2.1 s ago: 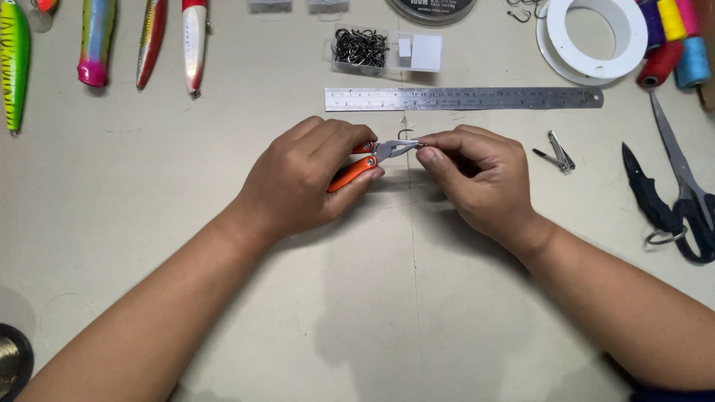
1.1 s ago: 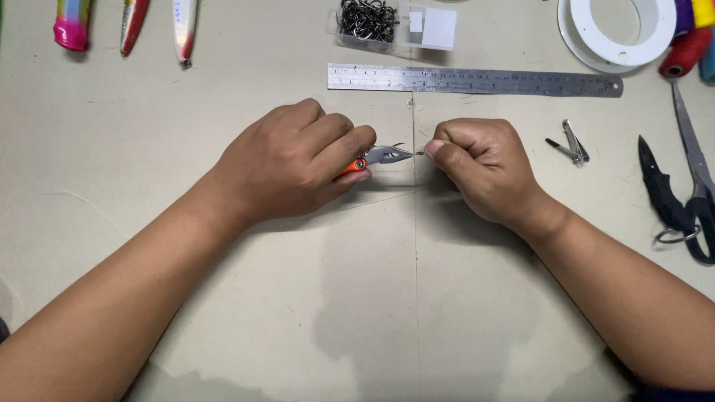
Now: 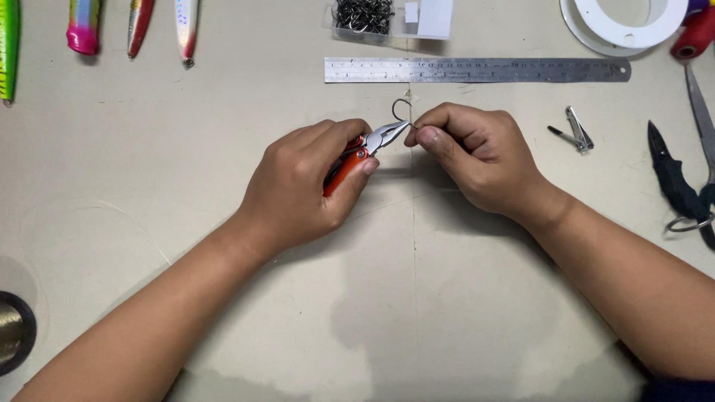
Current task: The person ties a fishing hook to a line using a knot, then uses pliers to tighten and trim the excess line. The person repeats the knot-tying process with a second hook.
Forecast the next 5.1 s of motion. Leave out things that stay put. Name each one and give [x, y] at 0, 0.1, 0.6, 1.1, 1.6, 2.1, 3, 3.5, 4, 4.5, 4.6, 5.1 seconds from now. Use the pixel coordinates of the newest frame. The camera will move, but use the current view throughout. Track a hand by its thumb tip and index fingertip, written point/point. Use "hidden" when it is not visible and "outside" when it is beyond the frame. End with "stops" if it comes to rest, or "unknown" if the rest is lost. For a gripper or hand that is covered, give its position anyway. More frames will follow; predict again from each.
orange-handled pliers: [359, 153] [359, 152] [358, 151] [358, 151] [360, 142] [360, 125] [363, 125] [238, 115] [188, 135] [178, 141] stops
black fishing hook: [400, 113] [400, 113] [400, 112] [399, 110] [405, 107] [407, 100] [407, 100] [414, 125] [423, 124] [420, 122] [427, 116] [415, 109]
thin clear fishing line: [168, 259] [167, 259] [166, 258] [165, 261] [166, 251] [355, 198] [355, 201] [315, 269] [312, 280] [329, 267] [338, 256] [335, 232]
left hand: [370, 162]/[364, 142] [371, 160]/[364, 143] [371, 160]/[365, 140] [372, 158]/[365, 138] [373, 149]/[364, 129] [372, 129]/[364, 108] [374, 128]/[364, 110] [247, 133]/[234, 97] [205, 159]/[190, 111] [415, 139]/[422, 103] [427, 125]/[431, 106] [397, 110]/[406, 94]
right hand: [423, 133]/[410, 141] [423, 132]/[410, 143] [422, 133]/[411, 144] [424, 132]/[413, 142] [426, 136]/[411, 142] [428, 125]/[414, 139] [429, 124]/[412, 136] [430, 122]/[414, 141] [440, 128]/[422, 142] [444, 126]/[425, 132] [448, 121]/[426, 124] [430, 127]/[414, 135]

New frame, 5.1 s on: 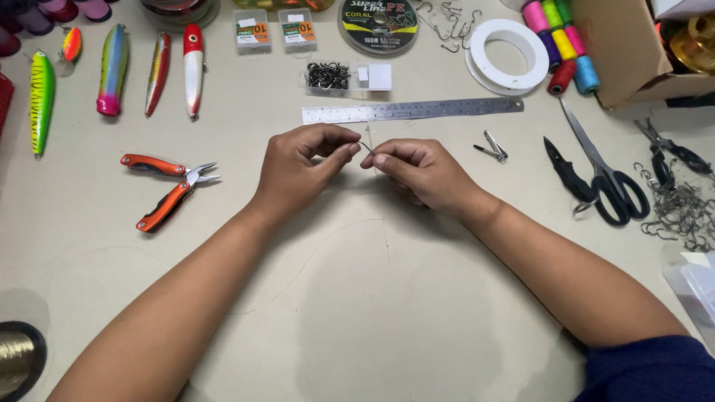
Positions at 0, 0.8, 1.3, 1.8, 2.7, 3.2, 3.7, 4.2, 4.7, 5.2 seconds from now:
metal nail clipper: [493, 148] [493, 146] [469, 127] [398, 132] [392, 148] [387, 152] [385, 152] [387, 152] [385, 153] [487, 99]
black fishing hook: [365, 146] [370, 149] [370, 151] [370, 156] [369, 159] [366, 162] [366, 163] [368, 163] [368, 164] [369, 151]
thin clear fishing line: [313, 248] [297, 247] [300, 242] [300, 240] [298, 238] [294, 240] [294, 238] [298, 235] [298, 233] [307, 228]
left hand: [352, 147]/[357, 136] [357, 149]/[363, 143] stops
right hand: [379, 158]/[367, 166] [479, 152]/[467, 129] [465, 136]/[462, 96] [400, 142]/[399, 106] [398, 159]/[393, 119] [398, 160]/[391, 120] [397, 159]/[392, 123] [398, 157]/[396, 128] [395, 154]/[395, 134] [481, 104]/[474, 71]

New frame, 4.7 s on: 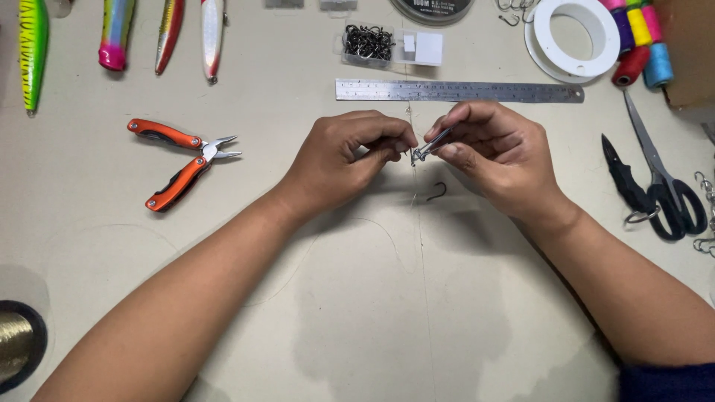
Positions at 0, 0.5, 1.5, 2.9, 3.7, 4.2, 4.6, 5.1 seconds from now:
metal nail clipper: [431, 145] [556, 90] [559, 116] stops
black fishing hook: [411, 156] [415, 142] [412, 133] [445, 168] [425, 153] [441, 146] [431, 133] [427, 126]
black fishing hook: [438, 192] [438, 192] [438, 192] [461, 145] [457, 157] [473, 153] [467, 133] hidden
thin clear fishing line: [324, 229] [335, 225] [403, 174] [437, 158] [415, 140] [426, 124] [401, 99] [394, 96]
left hand: [399, 145]/[413, 139] [400, 137]/[412, 137] [391, 134]/[403, 125] [425, 160]/[427, 173] [395, 132]/[395, 140] [366, 118]/[370, 113] [332, 92]/[337, 87] [325, 91]/[328, 85]
right hand: [444, 148]/[446, 123] [548, 95]/[545, 53] [453, 180]/[450, 168] [471, 148]/[461, 147] [479, 143]/[471, 136] [484, 140]/[473, 142] [466, 99]/[460, 97] [455, 96]/[455, 96]

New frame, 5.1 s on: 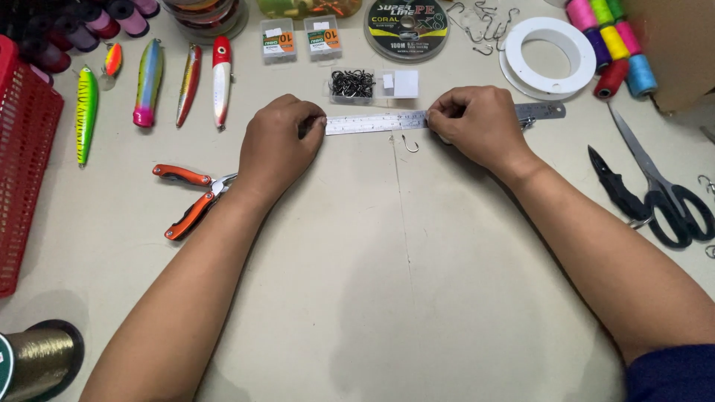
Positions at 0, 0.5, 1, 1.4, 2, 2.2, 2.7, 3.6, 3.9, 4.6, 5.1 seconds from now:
black fishing hook: [409, 144] [409, 142] [411, 141] [410, 141] [436, 137] [402, 209] [426, 228] [428, 226] [424, 221] [422, 228] [407, 219]
black fishing hook: hidden hidden hidden hidden [463, 145] [452, 184] [453, 229] [450, 218] [430, 216] [437, 223] [419, 224]
thin clear fishing line: [377, 121] [375, 122] [377, 121] [377, 121] [416, 126] [420, 178] [435, 170] [426, 158] [426, 166] [416, 170] [415, 171]
left hand: [315, 121]/[318, 116] [313, 122]/[318, 124] [316, 122]/[319, 124] [315, 122]/[320, 125] [356, 128]/[357, 133] [414, 163]/[422, 162] [432, 157]/[439, 160] [418, 148]/[419, 145] [418, 169]/[447, 159] [384, 143]/[375, 175] [409, 145]/[388, 164]
right hand: [433, 115]/[434, 116] [435, 112]/[430, 120] [434, 112]/[431, 118] [435, 111]/[432, 117] [485, 126]/[480, 124] [489, 135]/[468, 80] [451, 176]/[407, 105] [437, 150]/[428, 155] [435, 155]/[417, 153] [421, 165]/[416, 175] [426, 166]/[418, 156]

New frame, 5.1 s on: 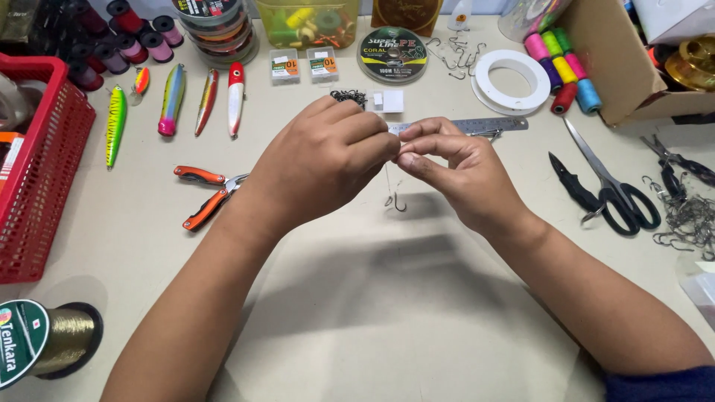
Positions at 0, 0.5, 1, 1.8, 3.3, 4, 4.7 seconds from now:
black fishing hook: [389, 202] [406, 189] [391, 184] hidden [381, 165] [391, 157] [369, 184]
thin clear fishing line: [394, 163] [421, 157] [410, 157] [409, 161] [402, 169] [423, 146] [413, 136]
left hand: [388, 139]/[372, 154] [423, 151]/[447, 129] [405, 160]/[407, 166] [395, 157]/[402, 153] [401, 172]/[411, 164] [411, 152]/[420, 145] [407, 131]/[412, 145]
right hand: [404, 161]/[397, 154] [430, 142]/[419, 136] [447, 142]/[432, 138] [419, 156]/[416, 151] [410, 167]/[405, 165] [434, 146]/[437, 118] [442, 155]/[458, 98]

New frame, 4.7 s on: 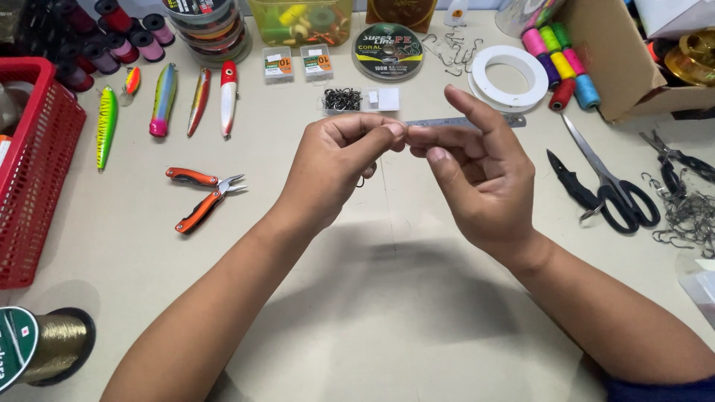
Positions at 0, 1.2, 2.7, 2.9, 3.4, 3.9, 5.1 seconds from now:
thin clear fishing line: [406, 133] [376, 175] [384, 170] [385, 168] [383, 177] [383, 172] [391, 168]
left hand: [399, 127]/[404, 142] [370, 178]/[378, 180] [380, 175]/[380, 167] [379, 173]/[381, 165] [371, 179]/[376, 177] [379, 170]/[388, 170] [383, 172]/[386, 161]
right hand: [435, 152]/[450, 93] [381, 182]/[377, 167] [391, 161]/[385, 157] [390, 159]/[387, 156] [393, 170]/[383, 141] [391, 182]/[387, 155] [397, 155]/[398, 155]

